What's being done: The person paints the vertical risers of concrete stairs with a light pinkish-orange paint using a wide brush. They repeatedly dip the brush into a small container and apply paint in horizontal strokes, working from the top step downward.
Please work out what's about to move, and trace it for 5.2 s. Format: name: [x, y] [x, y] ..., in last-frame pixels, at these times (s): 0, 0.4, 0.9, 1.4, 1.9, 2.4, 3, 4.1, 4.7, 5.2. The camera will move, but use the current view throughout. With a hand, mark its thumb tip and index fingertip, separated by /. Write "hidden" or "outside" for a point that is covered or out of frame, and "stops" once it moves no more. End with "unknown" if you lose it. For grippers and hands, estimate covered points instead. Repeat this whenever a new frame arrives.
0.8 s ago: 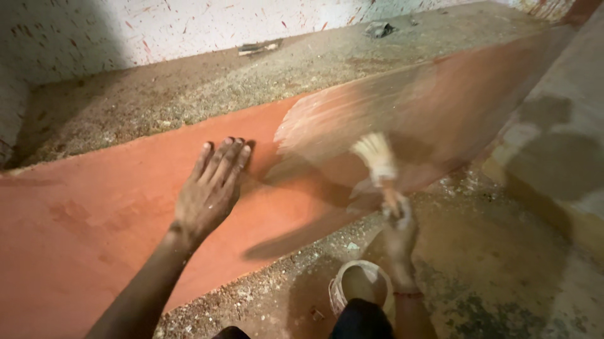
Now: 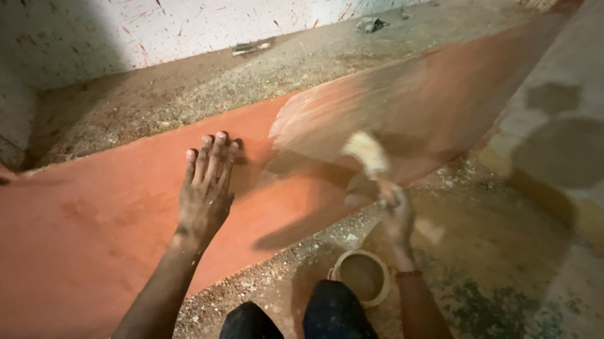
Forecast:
wide paintbrush with wooden handle: [377, 169] [345, 180] [432, 147] [338, 173] [462, 104] [345, 152] [401, 249] [392, 291] [421, 290] [426, 225]
left hand: [227, 189]/[233, 134] [239, 196]/[238, 141] [240, 185]/[233, 122] [251, 186]/[241, 123] [246, 176]/[233, 108] [245, 178]/[235, 111] [287, 215]/[274, 174] [320, 269]/[313, 238] [317, 280]/[315, 251] [308, 278]/[306, 268]
right hand: [376, 182]/[381, 164] [348, 192]/[348, 170] [425, 153]/[434, 138] [353, 187]/[348, 164] [453, 101]/[461, 88] [360, 171]/[358, 147] [412, 260]/[408, 254] [407, 294]/[404, 296] [448, 298]/[445, 296] [458, 274]/[447, 252]

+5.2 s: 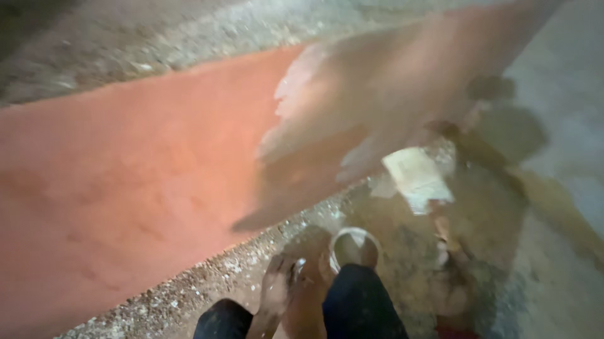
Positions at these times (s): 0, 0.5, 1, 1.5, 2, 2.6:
wide paintbrush with wooden handle: [431, 201] [389, 135] [316, 128] [305, 124] [290, 135] [383, 119]
left hand: [306, 258]/[303, 247] [203, 144]/[197, 129] [163, 101]/[137, 64] [153, 97]/[136, 58] [155, 96]/[136, 64] [166, 97]/[144, 85]
right hand: [466, 251]/[452, 229] [427, 181]/[415, 160] [348, 173]/[353, 171] [339, 160]/[338, 154] [317, 171]/[313, 165] [376, 153]/[377, 148]

